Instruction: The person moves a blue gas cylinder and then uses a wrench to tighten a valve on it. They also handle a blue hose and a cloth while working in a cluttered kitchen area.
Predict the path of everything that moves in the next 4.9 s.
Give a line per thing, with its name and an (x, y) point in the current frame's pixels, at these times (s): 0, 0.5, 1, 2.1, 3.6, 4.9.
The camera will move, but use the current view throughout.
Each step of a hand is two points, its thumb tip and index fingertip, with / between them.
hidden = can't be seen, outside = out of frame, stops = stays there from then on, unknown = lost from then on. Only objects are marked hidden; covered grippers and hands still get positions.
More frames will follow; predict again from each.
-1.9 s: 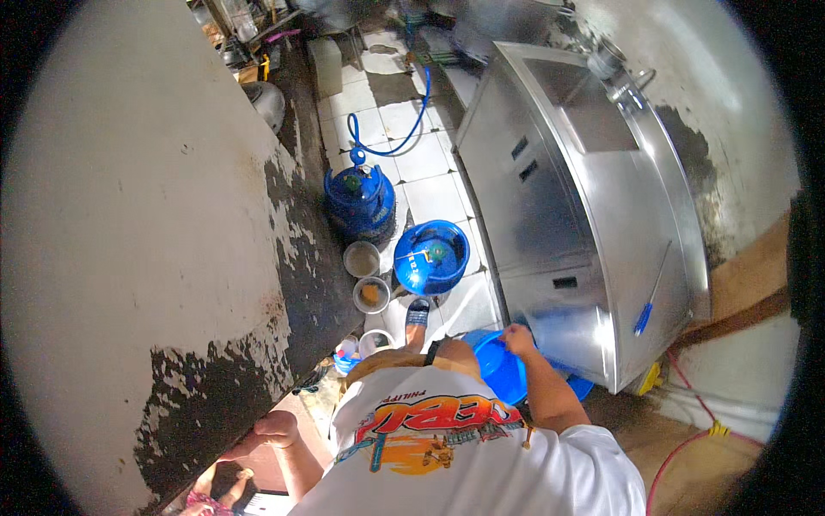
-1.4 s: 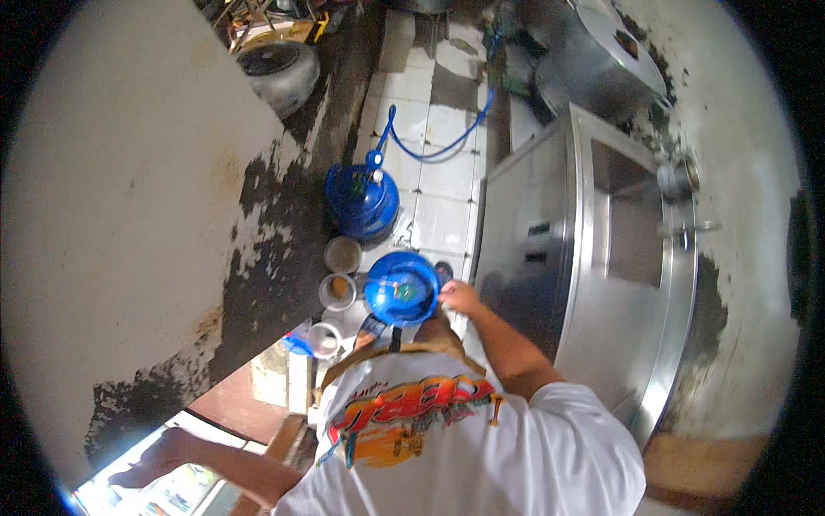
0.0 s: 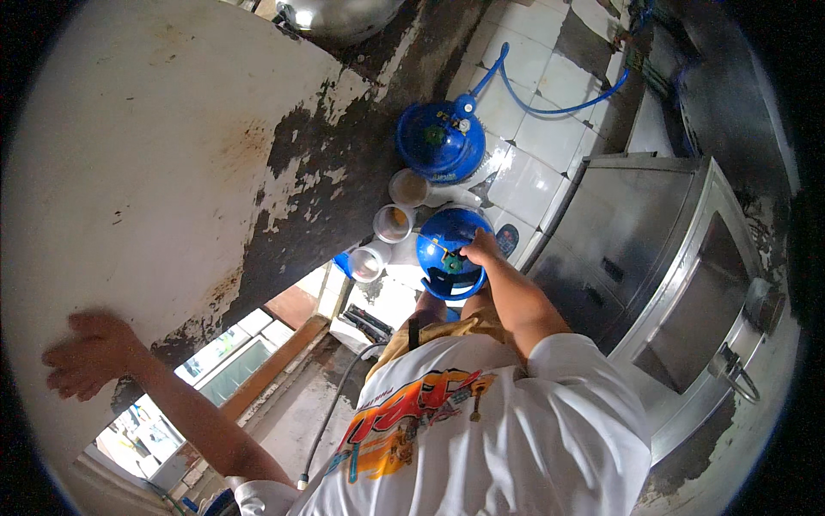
blue gas cylinder: (454, 250) (453, 249) (500, 208) (559, 133) (485, 215) hidden
right hand: (461, 252)/(479, 235) (458, 247)/(472, 237) (511, 204)/(513, 196) (552, 113)/(553, 113) (464, 218)/(468, 210) (73, 220)/(32, 201)

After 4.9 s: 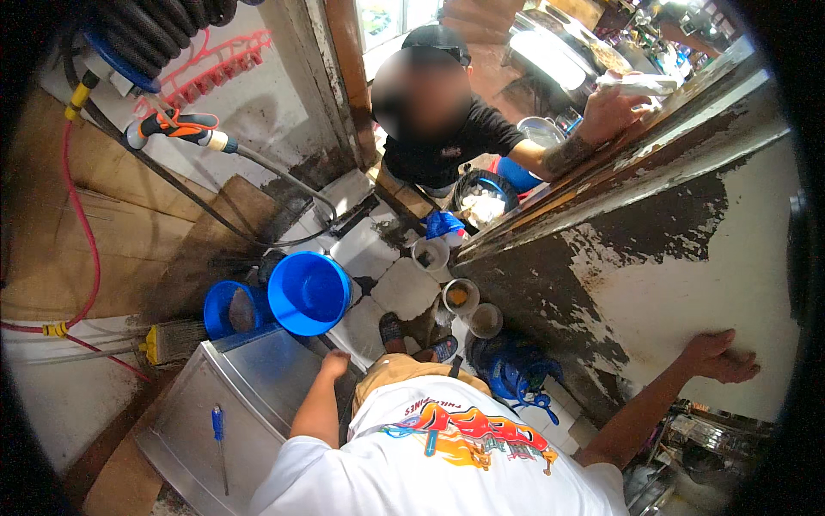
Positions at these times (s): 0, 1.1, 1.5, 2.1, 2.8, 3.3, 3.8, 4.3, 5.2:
left hand: (348, 356)/(344, 356) (350, 337)/(348, 338) (355, 332)/(352, 332) (354, 331)/(351, 330) (357, 338)/(355, 339) (363, 330)/(362, 331) (357, 336)/(354, 335) (361, 337)/(358, 339) (364, 332)/(361, 333)

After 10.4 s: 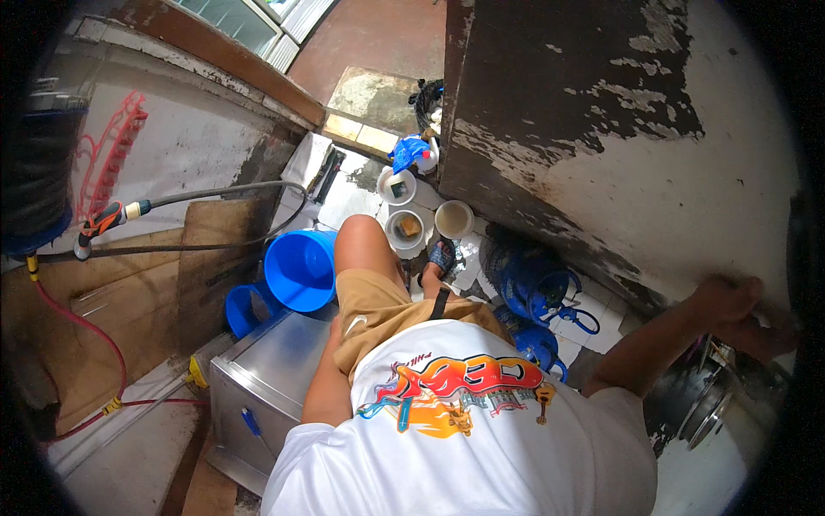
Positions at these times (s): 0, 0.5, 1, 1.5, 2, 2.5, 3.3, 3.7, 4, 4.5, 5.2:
blue gas cylinder with regulator and hose: (532, 280) (532, 280) (532, 280) (532, 280) (532, 280) (532, 280) (530, 280) (521, 275) (498, 264) (480, 253) (495, 257)
right hand: (754, 284)/(757, 281) (753, 269)/(767, 273) (771, 224)/(774, 230) (776, 202)/(788, 257) unknown

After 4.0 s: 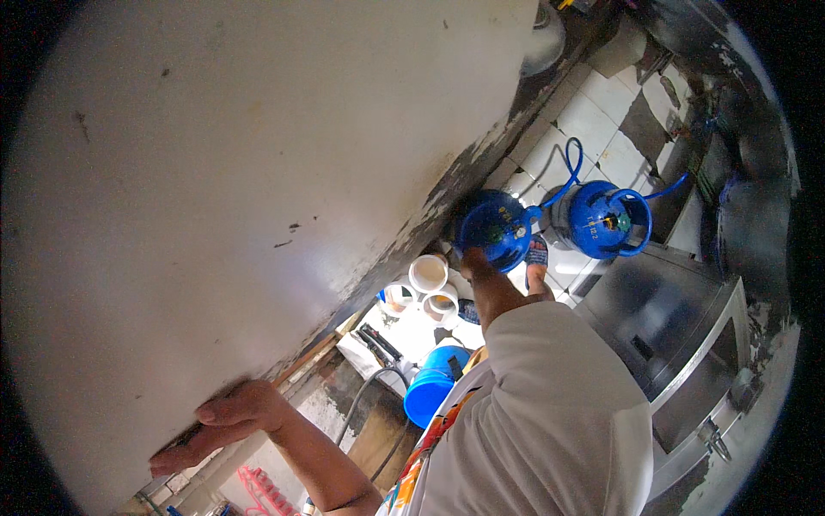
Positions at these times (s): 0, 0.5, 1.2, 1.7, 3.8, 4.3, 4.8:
blue gas cylinder: (602, 219) (602, 219) (602, 219) (602, 219) (563, 137) (550, 170) (542, 166)
blue gas cylinder with regulator and hose: (492, 231) (475, 249) (478, 241) (478, 241) (478, 241) (478, 241) (474, 254)
right hand: (462, 266)/(466, 258) (437, 286)/(442, 277) (620, 231)/(626, 232) (618, 238)/(618, 240) (589, 129)/(577, 126) (557, 150)/(542, 148) (556, 140)/(542, 138)

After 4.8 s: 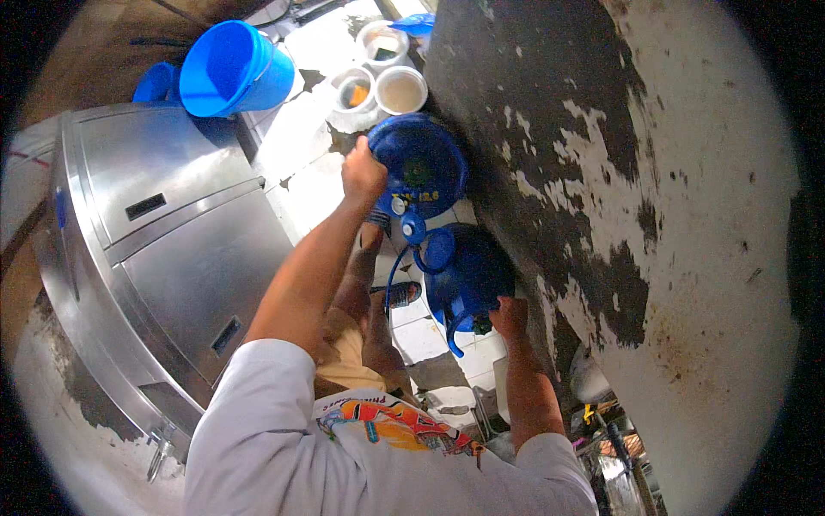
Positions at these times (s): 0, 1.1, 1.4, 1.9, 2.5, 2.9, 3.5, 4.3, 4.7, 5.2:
blue gas cylinder: (468, 280) (462, 267) (459, 254) (451, 248) (453, 247) (447, 246) (458, 255) stops
blue gas cylinder with regulator and hose: (415, 166) (400, 154) (398, 155) (386, 162) (400, 156) (401, 157) (410, 165) (399, 158) (406, 185) (408, 157)
left hand: (369, 157)/(367, 146) (370, 115)/(377, 103) (371, 115)/(380, 103) (361, 124)/(367, 116) (366, 123)/(371, 116) (366, 123)/(370, 113) (386, 134)/(368, 103) (347, 178)/(346, 171) (411, 170)/(425, 169) (253, 53)/(254, 50)
right hand: (490, 315)/(498, 300) (470, 304)/(485, 292) (466, 292)/(479, 278) (464, 265)/(481, 248) (466, 261)/(482, 245) (468, 254)/(487, 242) (481, 370)/(483, 368) (387, 360)/(371, 365) (362, 316)/(353, 318) (394, 242)/(404, 248)

